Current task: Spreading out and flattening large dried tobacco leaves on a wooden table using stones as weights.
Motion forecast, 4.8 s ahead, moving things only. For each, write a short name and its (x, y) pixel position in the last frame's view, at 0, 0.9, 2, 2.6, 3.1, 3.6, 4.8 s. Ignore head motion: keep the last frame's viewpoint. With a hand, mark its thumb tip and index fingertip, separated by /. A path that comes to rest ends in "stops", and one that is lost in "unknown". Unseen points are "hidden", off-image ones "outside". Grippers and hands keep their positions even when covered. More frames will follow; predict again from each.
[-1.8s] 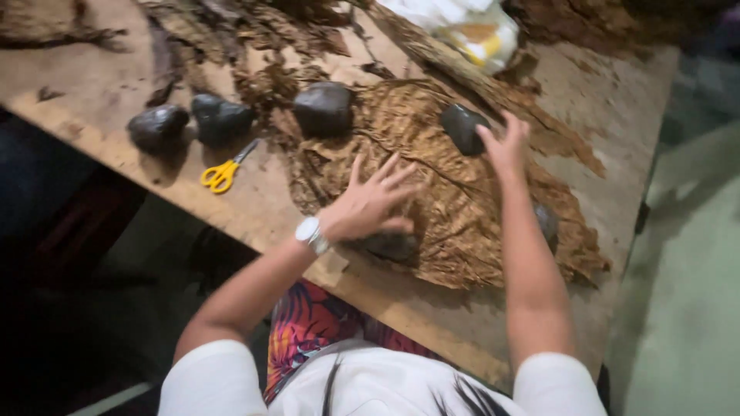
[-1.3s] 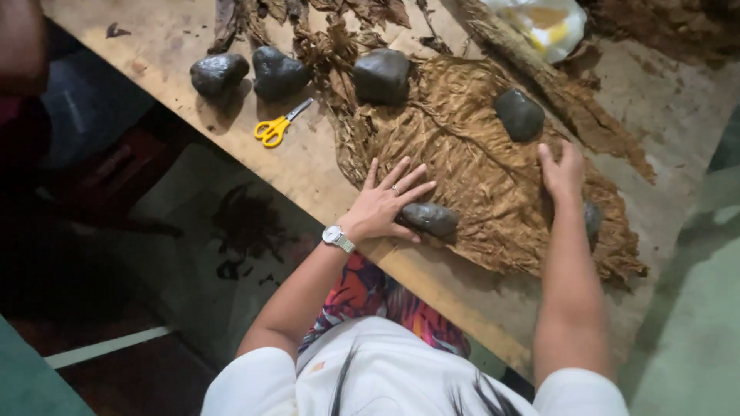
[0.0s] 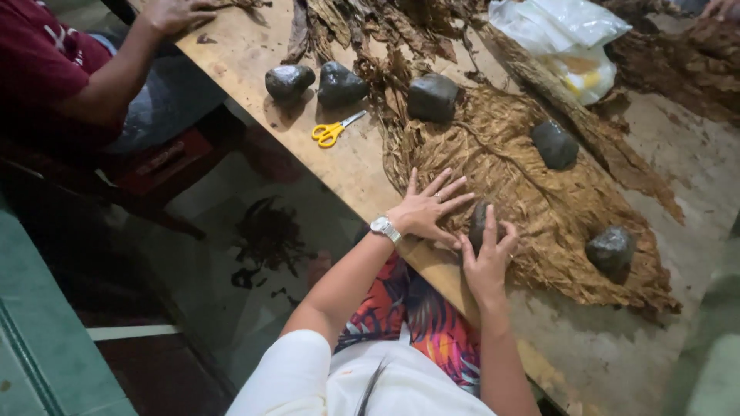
large golden-brown tobacco leaf: hidden hidden (662, 61) (662, 61) (662, 61) (667, 90) outside
left hand: (461, 252)/(475, 198) (423, 134)/(414, 109) (481, 214)/(493, 176) (474, 227)/(489, 180) (478, 219)/(490, 180) (479, 208)/(492, 175) (571, 211)/(611, 155)
right hand: (461, 239)/(490, 209) (453, 259)/(495, 231) (456, 264)/(498, 229) (586, 143)/(588, 130) (591, 152)/(604, 134) (641, 138)/(646, 143) outside

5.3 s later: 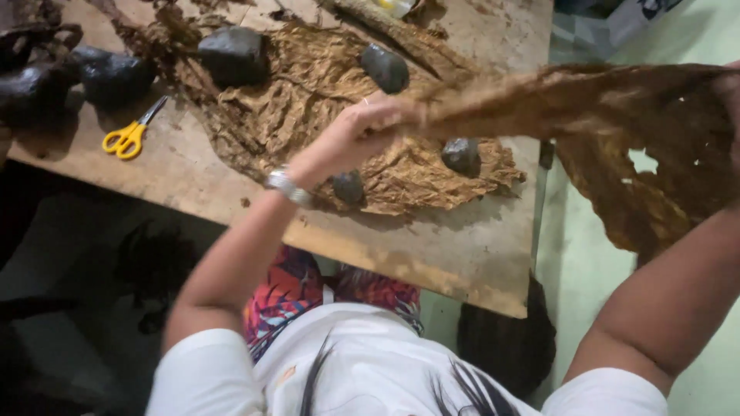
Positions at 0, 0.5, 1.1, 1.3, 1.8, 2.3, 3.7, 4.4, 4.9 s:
large blocky grey stone: (234, 55) (234, 55) (234, 55) (234, 55) (233, 48) (225, 28) (238, 52) stops
large golden-brown tobacco leaf: (601, 127) (369, 116) (305, 60) (297, 58) (313, 69) (311, 65) (346, 81) (360, 99) (356, 92)
left hand: (396, 138)/(416, 120) (236, 103)/(269, 99) (245, 82)/(247, 85) (251, 81)/(242, 88) (241, 109)/(236, 85) (248, 105)/(232, 67) (261, 89)/(271, 75) (244, 126)/(246, 131) (283, 131)/(289, 119)
right hand: (703, 77)/(690, 71) (389, 83)/(387, 65) (283, 66)/(288, 78) (284, 56)/(305, 68) (237, 58)/(232, 25) (217, 50)/outside (263, 14)/outside (305, 121)/(292, 90) (343, 137)/(345, 126)

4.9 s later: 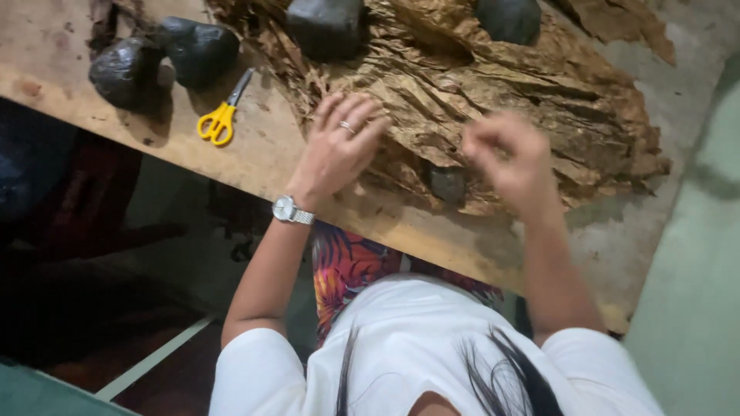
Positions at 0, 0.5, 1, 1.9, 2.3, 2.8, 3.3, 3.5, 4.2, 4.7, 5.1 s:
dark angular stone: (508, 17) (508, 17) (508, 17) (508, 17) (497, 3) (524, 1) outside (519, 24) (479, 17) (497, 30) (497, 30)
flat oblong dark stone: (446, 183) (434, 175) (496, 172) (442, 159) stops
large golden-brown tobacco leaf: (480, 104) (486, 109) (469, 116) (484, 101) (487, 105) (485, 104) (477, 102) (478, 104) (463, 109) stops
left hand: (378, 135)/(386, 122) (413, 145)/(423, 132) (398, 175)/(401, 170) (400, 163)/(405, 148) (466, 53)/(476, 19) (482, 66)/(472, 51) outside outside outside outside outside
right hand: (450, 152)/(456, 139) (427, 194)/(444, 161) (491, 194)/(508, 143) (496, 121)/(499, 101) (492, 22)/outside (518, 9)/outside outside (512, 44)/outside (483, 23)/outside (419, 49)/(416, 6) (422, 41)/(424, 41)

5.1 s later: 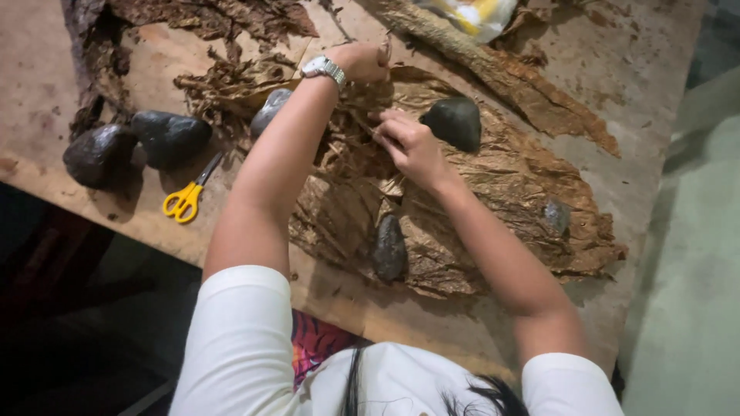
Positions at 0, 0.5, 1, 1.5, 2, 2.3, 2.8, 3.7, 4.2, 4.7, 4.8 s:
round speckled grey stone: (556, 216) (556, 216) (556, 216) (558, 214) (560, 212) (578, 224) (662, 271) (556, 225) (550, 231) stops
large golden-brown tobacco leaf: (416, 196) (434, 187) (449, 192) (449, 192) (419, 180) (417, 182) (412, 181) (416, 181) (424, 184) stops
left hand: (387, 73)/(384, 73) (406, 95)/(391, 63) (415, 102)/(390, 70) (458, 159)/(467, 123) (527, 207)/(552, 190) (531, 212)/(541, 199) (547, 185)/(550, 190) (529, 154)/(553, 141) (598, 234)/(582, 221) (591, 231)/(595, 219) (597, 222)/(598, 217)
right hand: (377, 137)/(378, 138) (361, 193)/(369, 156) (364, 195)/(366, 152) (517, 181)/(513, 165) (551, 222)/(555, 200) (599, 215)/(589, 201) (691, 280)/(695, 249) (539, 227)/(572, 201) (525, 237)/(574, 217) (612, 245)/(623, 245) (613, 242)/(616, 249)

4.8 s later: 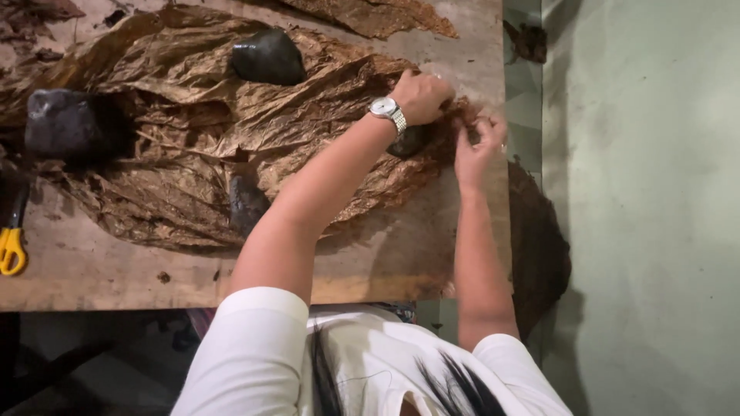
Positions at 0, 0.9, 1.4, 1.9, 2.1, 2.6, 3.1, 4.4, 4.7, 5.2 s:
large blocky grey stone: (68, 125) (68, 125) (68, 125) (68, 125) (68, 125) (68, 125) (68, 125) (53, 122) (62, 113) (84, 100)
dark angular stone: (267, 57) (267, 57) (247, 60) (263, 9) (273, 95) (286, 70) (272, 47) (266, 72) stops
large golden-brown tobacco leaf: (252, 129) (238, 135) (225, 144) stops
left hand: (442, 108)/(442, 103) (359, 229)/(369, 173) (338, 218)/(350, 173) (240, 122)/(236, 85) (242, 110)/(206, 67) (229, 105)/(202, 64) (219, 111)/(168, 61) (18, 127)/(15, 98) (36, 121)/(25, 90) (101, 96)/(56, 68)
right hand: (460, 121)/(466, 127) (328, 51)/(347, 66) (239, 80)/(227, 43) (242, 10)/outside (254, 95)/(244, 68) (281, 70)/(283, 50) (270, 48)/(267, 22) (120, 171)/(114, 126) (130, 155)/(102, 110) (155, 159)/(145, 138)

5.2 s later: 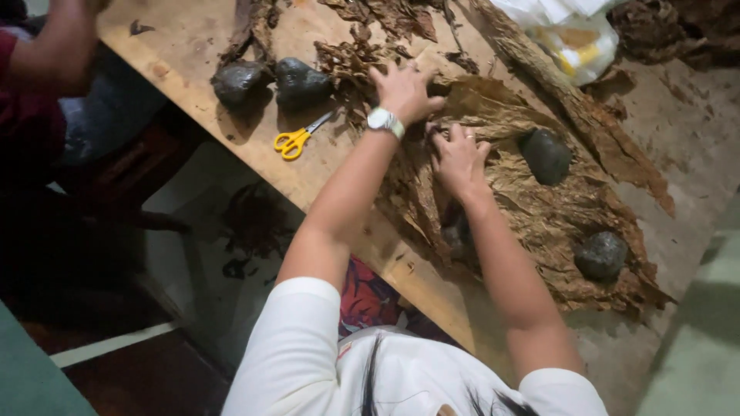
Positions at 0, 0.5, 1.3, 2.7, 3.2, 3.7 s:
large golden-brown tobacco leaf: (497, 191) (496, 182) (477, 186) (477, 186) (483, 192) (497, 191)
left hand: (451, 103)/(433, 70) (445, 95)/(431, 38) (444, 73)/(434, 74) (431, 132)/(438, 103) (379, 172)/(384, 174) (435, 187)/(445, 178)
right hand: (432, 156)/(435, 139) (466, 105)/(467, 89) (437, 98)/(441, 75) (439, 158)/(443, 150) (450, 149)/(453, 147) (457, 157)/(467, 134)

